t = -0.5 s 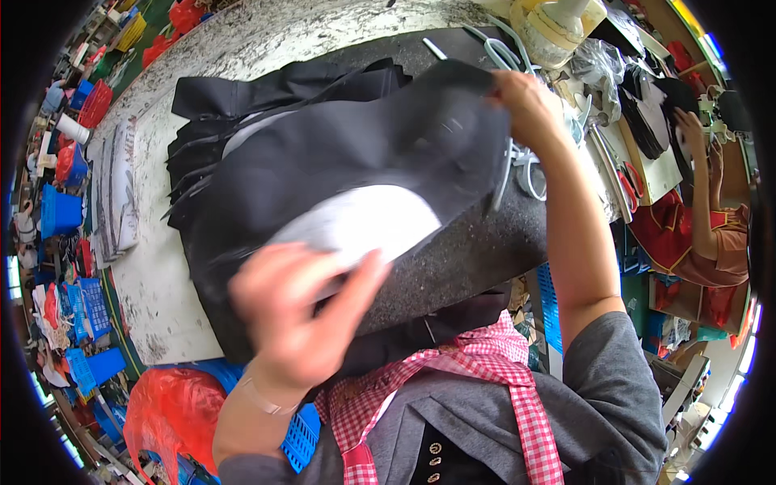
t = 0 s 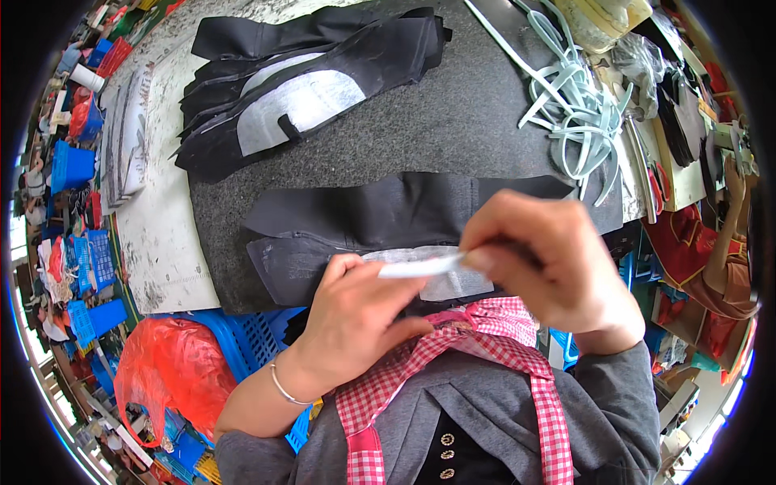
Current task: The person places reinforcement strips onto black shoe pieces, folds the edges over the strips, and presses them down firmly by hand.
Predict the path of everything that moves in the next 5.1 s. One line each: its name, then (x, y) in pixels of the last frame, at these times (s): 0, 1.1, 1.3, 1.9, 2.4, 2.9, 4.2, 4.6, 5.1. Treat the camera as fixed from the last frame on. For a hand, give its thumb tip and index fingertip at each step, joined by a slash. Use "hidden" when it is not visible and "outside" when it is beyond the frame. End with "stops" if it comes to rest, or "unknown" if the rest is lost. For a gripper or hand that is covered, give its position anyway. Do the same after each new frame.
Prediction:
black shoe piece with white patch: (406, 236) (401, 235) (402, 239) (413, 235) (416, 239) (415, 238) (432, 271) (421, 279) (443, 265)
short white reinforcement strip: (443, 264) (393, 254) (397, 255) (417, 246) (419, 253) (414, 251) hidden hidden hidden
left hand: (417, 312)/(428, 273) (325, 260)/(351, 240) (355, 274)/(388, 258) (431, 303)/(457, 256) (435, 301)/(452, 250) (370, 246)/(387, 169) (449, 285)/(480, 239) (468, 294)/(503, 243) (404, 305)/(430, 277)
right hand: (474, 255)/(477, 241) (445, 255)/(458, 250) (444, 256)/(455, 248) (511, 246)/(521, 241) (508, 225)/(534, 206) (458, 238)/(464, 178) (510, 230)/(532, 179) (538, 259)/(526, 239) (558, 251)/(547, 212)

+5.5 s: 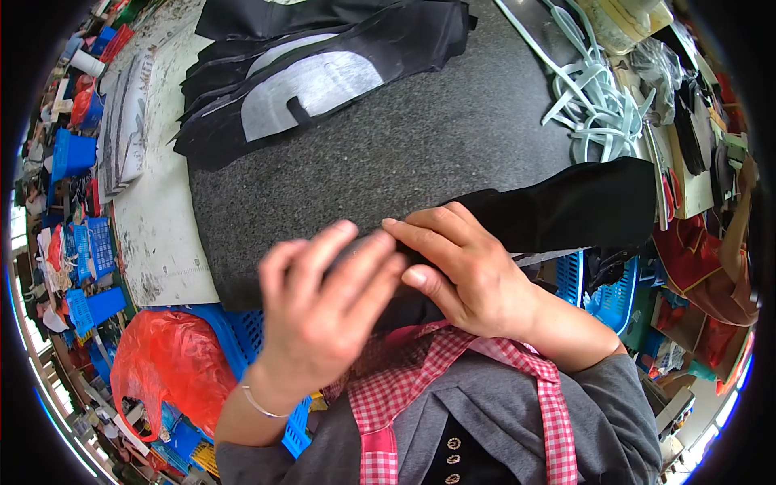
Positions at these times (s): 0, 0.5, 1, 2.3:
black shoe piece with white patch: (473, 236) (452, 233) (452, 234) (445, 243)
left hand: (376, 293)/(387, 270) (371, 277)/(371, 274) (355, 250)/(352, 243) (300, 269)/(333, 248)
right hand: (398, 279)/(392, 222) (406, 237)/(404, 226) (402, 234)/(405, 227) (399, 319)/(356, 259)

